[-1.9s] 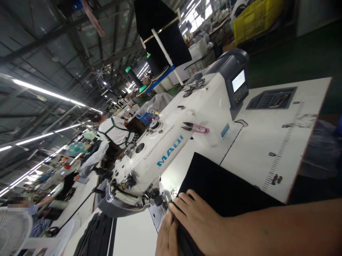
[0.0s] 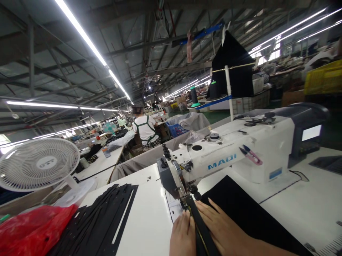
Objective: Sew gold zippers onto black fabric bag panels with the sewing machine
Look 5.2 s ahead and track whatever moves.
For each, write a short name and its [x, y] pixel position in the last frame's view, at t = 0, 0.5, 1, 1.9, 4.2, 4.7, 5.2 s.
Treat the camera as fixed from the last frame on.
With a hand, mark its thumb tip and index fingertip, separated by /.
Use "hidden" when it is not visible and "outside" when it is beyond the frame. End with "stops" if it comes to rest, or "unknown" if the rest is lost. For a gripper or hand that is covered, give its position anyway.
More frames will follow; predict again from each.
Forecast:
black fabric panel with gold zipper: [235, 217] [235, 212] [234, 215] [233, 219] [227, 211] [217, 199] [219, 197]
right hand: [201, 230]/[187, 211] [198, 223]/[187, 204] [200, 226]/[190, 201] [198, 234]/[184, 212] [213, 255]/outside [200, 231]/[195, 233] unknown

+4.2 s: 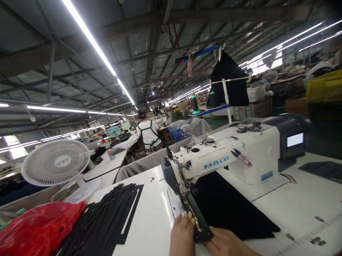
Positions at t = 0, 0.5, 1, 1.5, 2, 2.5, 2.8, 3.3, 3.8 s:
black fabric panel with gold zipper: [222, 206] [214, 197] [215, 194] [216, 198] [215, 198] [214, 192] [211, 190] stops
left hand: [185, 224]/[196, 219] [184, 215]/[191, 213] [184, 219]/[189, 228] [199, 232]/[203, 222] [186, 233]/[191, 220] [186, 216]/[195, 214] [185, 212]/[191, 209] [185, 210]/[191, 213] [186, 207]/[189, 209]
right hand: [208, 242]/[201, 245] [198, 223]/[194, 226] unknown

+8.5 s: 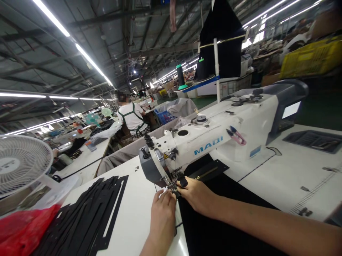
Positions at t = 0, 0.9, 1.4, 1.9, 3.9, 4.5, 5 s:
black fabric panel with gold zipper: [224, 217] [214, 201] [211, 200] [219, 234] [220, 211] [218, 210] [216, 201]
left hand: [172, 199]/[178, 197] [169, 197]/[175, 200] [166, 201]/[172, 201] [206, 254]/[213, 249] [177, 221]/[184, 204] [180, 220]/[184, 199] [174, 222]/[177, 205]
right hand: [181, 195]/[176, 197] [177, 193]/[176, 199] [186, 193]/[180, 179] outside [202, 162]/[201, 163] [203, 160]/[203, 160] [189, 193]/[182, 192]

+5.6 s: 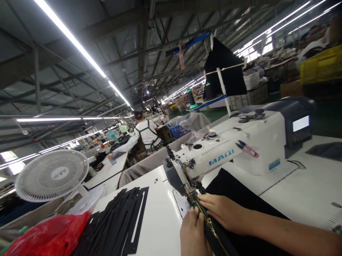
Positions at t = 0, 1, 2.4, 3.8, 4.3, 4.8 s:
black fabric panel with gold zipper: [232, 206] [245, 220] [226, 200] [224, 192] [220, 193] [219, 195]
left hand: [203, 228]/[204, 212] [206, 247]/[212, 230] [204, 230]/[204, 212] [197, 227]/[202, 209] [196, 226]/[198, 221] [200, 230]/[199, 217]
right hand: [207, 210]/[196, 208] outside [212, 241]/[204, 229] [201, 208]/[197, 214] [231, 180]/[237, 181] [234, 189]/[226, 185]

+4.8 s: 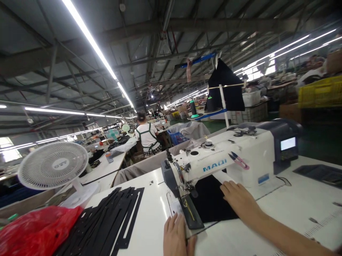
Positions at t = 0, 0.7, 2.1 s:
black fabric panel with gold zipper: [209, 201] [210, 192] [208, 192]
left hand: [189, 232]/[189, 219] [184, 215]/[190, 213] [186, 211]/[188, 207]
right hand: [224, 196]/[217, 192] [197, 213]/[185, 211] [194, 205]/[187, 210]

